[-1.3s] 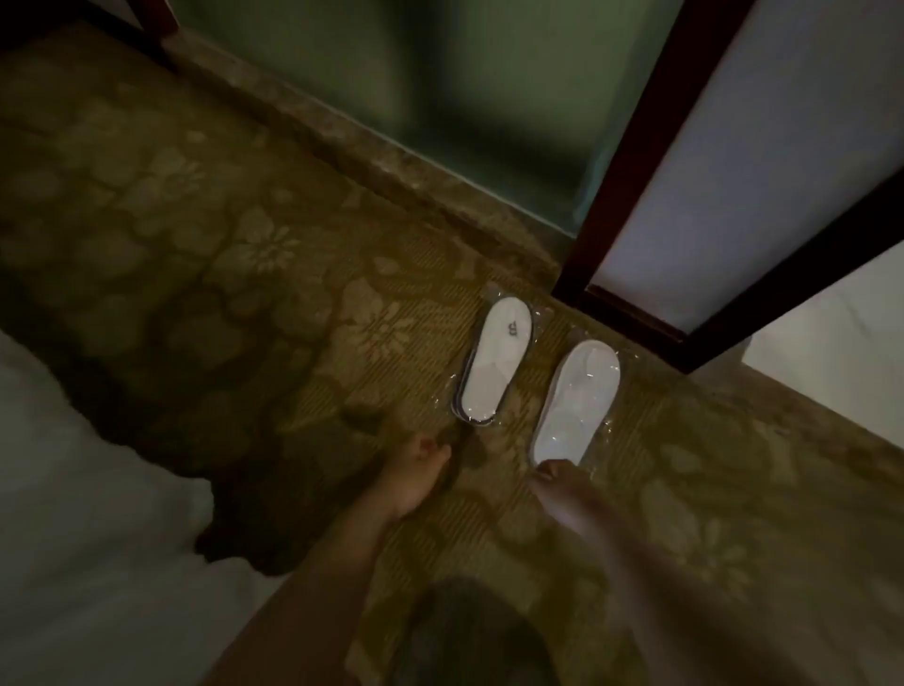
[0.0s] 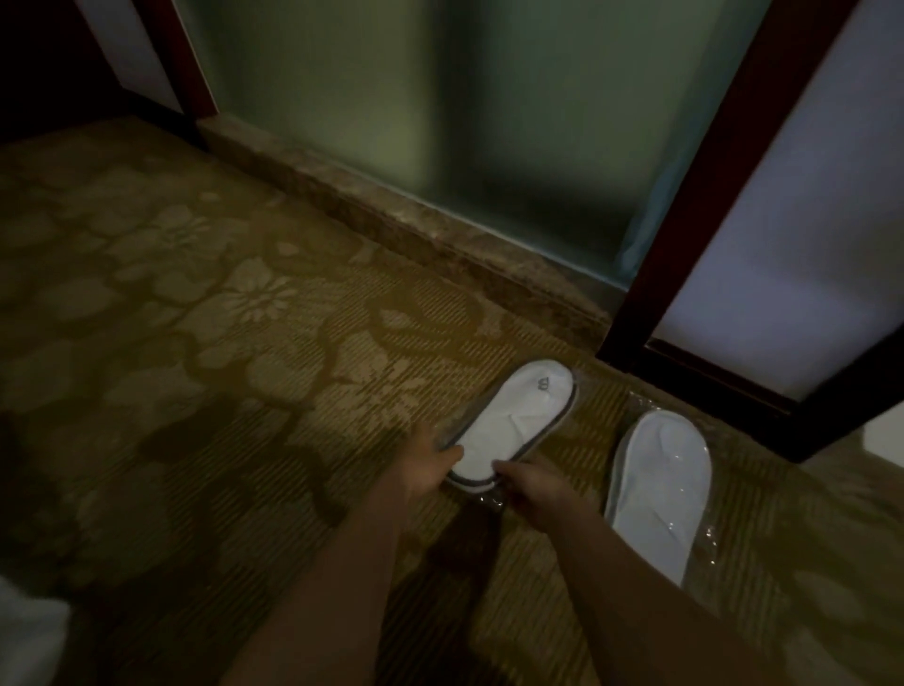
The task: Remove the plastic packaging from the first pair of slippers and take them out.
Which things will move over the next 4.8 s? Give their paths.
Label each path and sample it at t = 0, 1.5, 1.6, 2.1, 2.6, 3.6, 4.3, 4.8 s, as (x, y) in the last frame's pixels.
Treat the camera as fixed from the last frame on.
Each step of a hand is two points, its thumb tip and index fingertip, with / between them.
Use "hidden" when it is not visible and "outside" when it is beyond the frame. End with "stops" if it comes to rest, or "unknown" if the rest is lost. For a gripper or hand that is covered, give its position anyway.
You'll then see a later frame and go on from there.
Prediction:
white slipper with dark trim: (513, 421) (441, 487) (437, 492) (419, 502) (411, 503) (384, 506) (375, 513) (378, 503)
clear plastic slipper bag: (510, 424) (438, 483) (434, 487) (417, 499) (411, 498) (389, 498) (378, 509) (379, 499)
left hand: (462, 446)/(440, 427) (428, 441)/(419, 424) (422, 438)/(415, 429) (406, 437)/(404, 433) (411, 414)/(418, 426) (391, 412)/(370, 456) (403, 421)/(366, 465) (390, 413)/(365, 453)
right hand: (490, 469)/(489, 465) (513, 368)/(523, 344) (508, 368)/(536, 324) (500, 356)/(494, 355) (555, 333)/(543, 346) (520, 335)/(510, 329) (496, 374)/(495, 391) (530, 341)/(514, 356)

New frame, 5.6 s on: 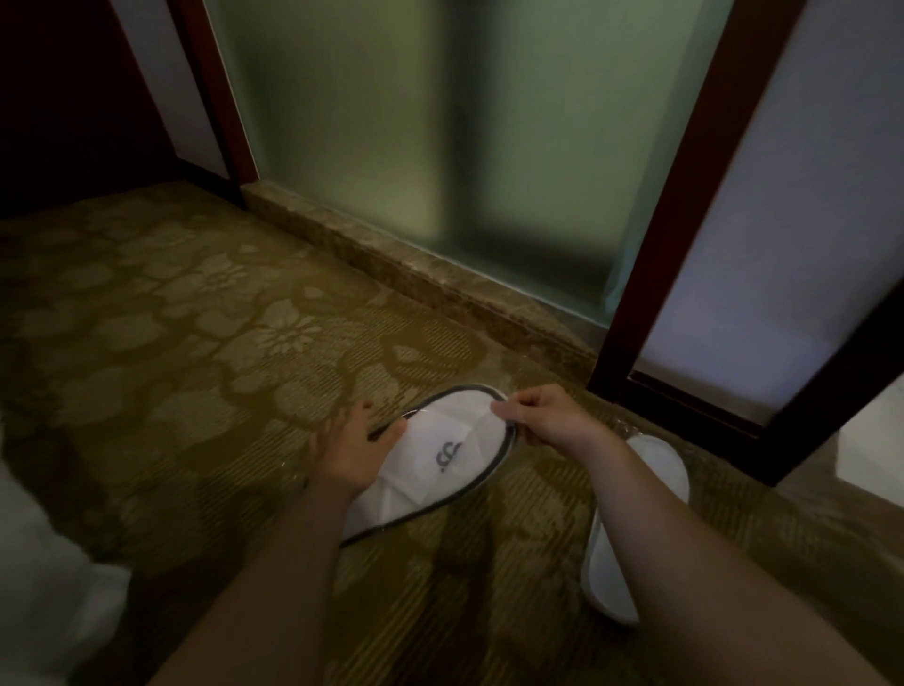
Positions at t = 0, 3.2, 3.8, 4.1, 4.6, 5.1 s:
white slipper with dark trim: (400, 478) (559, 416) (484, 507) (464, 527) (438, 501) (386, 533)
white slipper with dark trim: hidden hidden hidden (395, 553) (386, 514) (300, 496)
clear plastic slipper bag: (360, 488) (471, 448) (488, 433) stops
left hand: (402, 416)/(368, 403) (444, 439)/(422, 465) (482, 422)/(471, 419) (443, 436)/(446, 459) (390, 435)/(386, 461) (274, 440)/(278, 441)
right hand: (490, 407)/(502, 422) (650, 432)/(648, 438) (552, 392)/(544, 407) (512, 394)/(519, 395) (454, 431)/(466, 430) (435, 469)/(439, 458)

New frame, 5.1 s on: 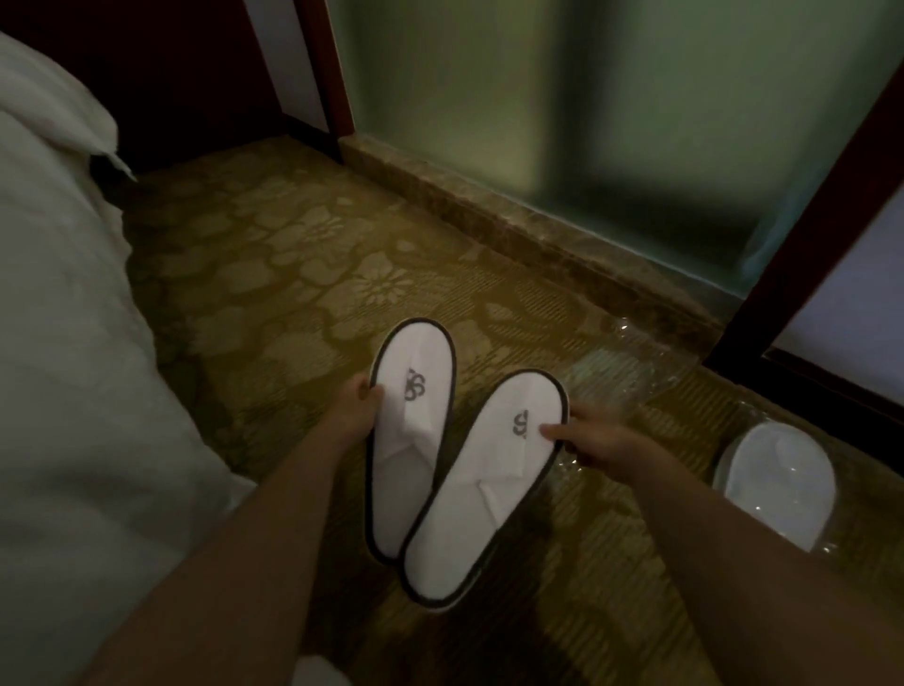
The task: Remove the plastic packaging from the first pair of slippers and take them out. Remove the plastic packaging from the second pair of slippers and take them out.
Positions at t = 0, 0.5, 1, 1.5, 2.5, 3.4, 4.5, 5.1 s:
white slipper with dark trim: (483, 487) (443, 568) (453, 586) stops
white slipper with dark trim: (408, 438) (368, 495) (368, 503) (416, 498) stops
all-white slipper: (777, 492) (777, 492) (777, 492) (777, 492) (808, 524) (790, 459) (597, 357) (552, 419)
clear plastic slipper bag: (778, 488) (778, 488) (778, 488) (778, 488) (818, 526) (796, 452) (605, 348) (560, 412)
left hand: (381, 382)/(382, 385) (372, 441)/(375, 439) (370, 457)/(371, 447) (479, 456)/(466, 453) (762, 535)/(727, 510) (769, 429)/(705, 426) (558, 402)/(548, 359) (531, 346)/(473, 321)
right hand: (539, 430)/(540, 420) (511, 524)/(500, 519) (527, 563)/(529, 577) (569, 495)/(567, 508) (823, 551)/(813, 556) (780, 459)/(772, 459) (571, 323)/(591, 326) (578, 364)/(579, 335)

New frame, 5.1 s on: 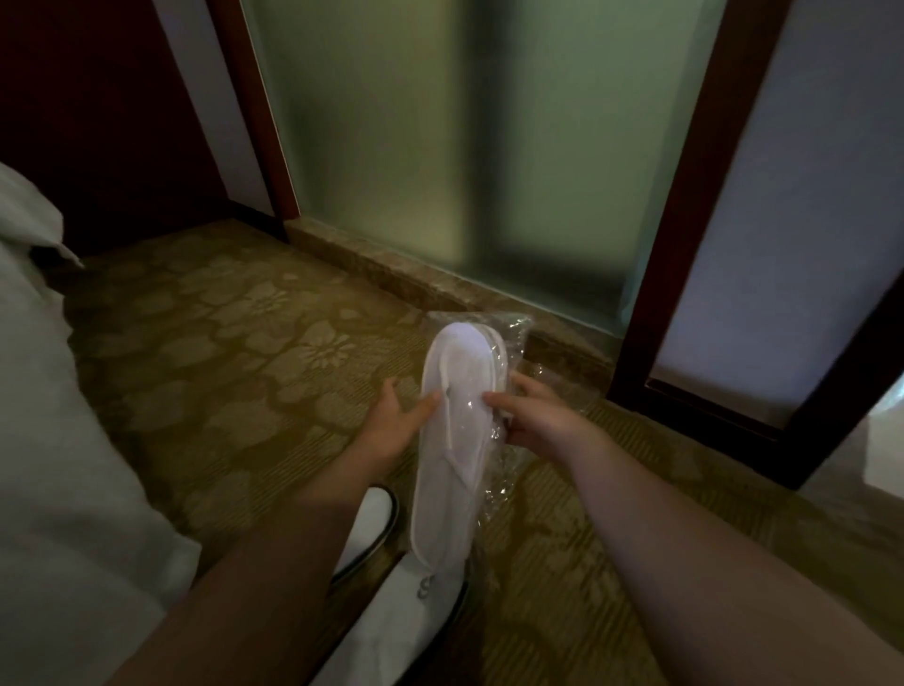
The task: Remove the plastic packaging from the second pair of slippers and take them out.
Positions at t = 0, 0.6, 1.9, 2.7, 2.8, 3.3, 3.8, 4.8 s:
all-white slipper: (456, 443) (413, 487) (398, 510) (414, 507) (415, 508) (416, 501) (416, 503) (590, 417)
clear plastic slipper bag: (462, 436) (418, 480) (411, 497) (418, 503) (419, 504) (421, 498) (414, 509) (451, 491)
left hand: (440, 387)/(397, 372) (395, 376)/(393, 399) (419, 396)/(420, 403) (442, 412)/(437, 416) (446, 415)/(443, 418) (445, 406)/(435, 401) (438, 405)/(447, 427) (463, 464)/(446, 455)
right hand: (478, 398)/(480, 376) (499, 373)/(521, 322) (548, 368)/(538, 379) (490, 395)/(484, 392) (486, 405)/(486, 400) (508, 383)/(501, 400) (490, 432)/(493, 422) (703, 370)/(700, 383)

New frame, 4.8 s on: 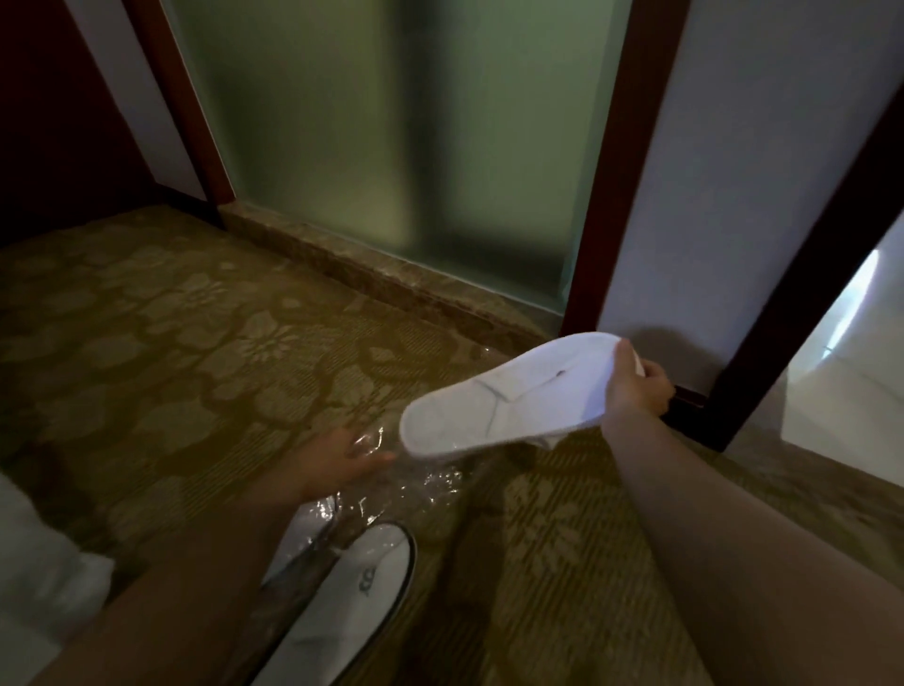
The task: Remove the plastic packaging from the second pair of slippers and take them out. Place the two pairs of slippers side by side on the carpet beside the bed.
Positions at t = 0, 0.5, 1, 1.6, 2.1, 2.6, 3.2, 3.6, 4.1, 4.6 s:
all-white slipper: (520, 396) (570, 456) (602, 538) (548, 515) (437, 463) outside hidden hidden hidden hidden
clear plastic slipper bag: (379, 481) (421, 448) (562, 419) (664, 471) (664, 471) (664, 471) hidden hidden hidden hidden
left hand: (395, 452)/(381, 443) (394, 425)/(380, 432) (541, 397)/(534, 404) (557, 409)/(571, 436) (390, 342)/(415, 391) outside unknown
right hand: (625, 343)/(625, 357) (649, 369)/(648, 378) (632, 412)/(633, 422) (597, 397)/(599, 411) (472, 342)/(495, 363) outside unknown

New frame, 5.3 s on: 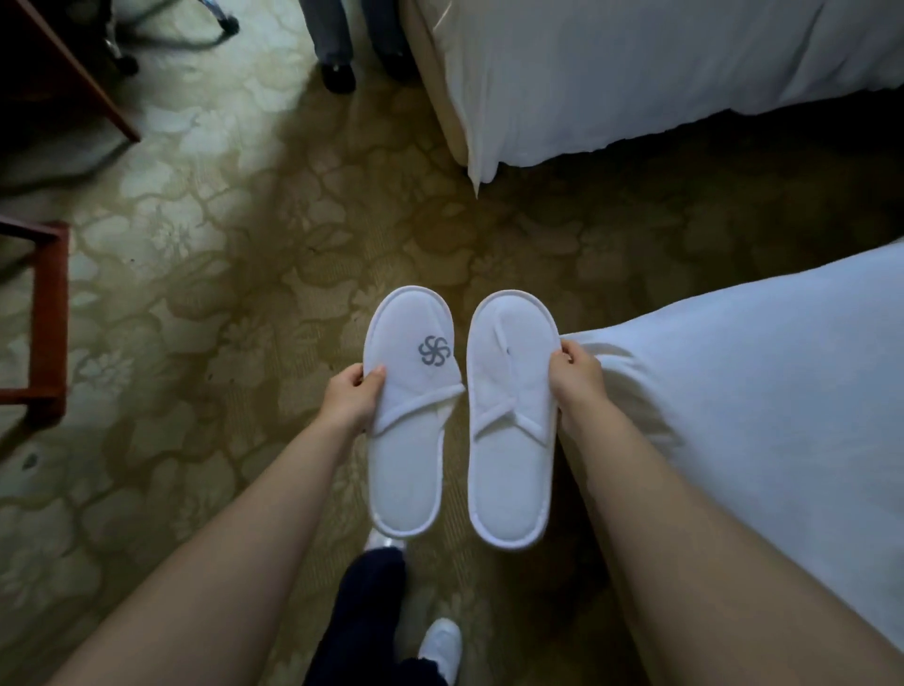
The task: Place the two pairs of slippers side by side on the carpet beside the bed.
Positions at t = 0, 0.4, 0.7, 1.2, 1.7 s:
all-white slipper: (511, 417) (535, 265) (550, 209) (566, 284) (559, 316)
all-white slipper with flower logo: (410, 410) (440, 264) (472, 221) (513, 295) (517, 325)
left hand: (381, 362)/(390, 373) (417, 228)/(422, 236) (452, 198)/(451, 201) (498, 277)/(491, 280) (502, 314)/(499, 317)
right hand: (562, 352)/(543, 343) (569, 209)/(558, 207) (576, 166)/(570, 164) (578, 252)/(582, 249) (575, 291)/(576, 287)

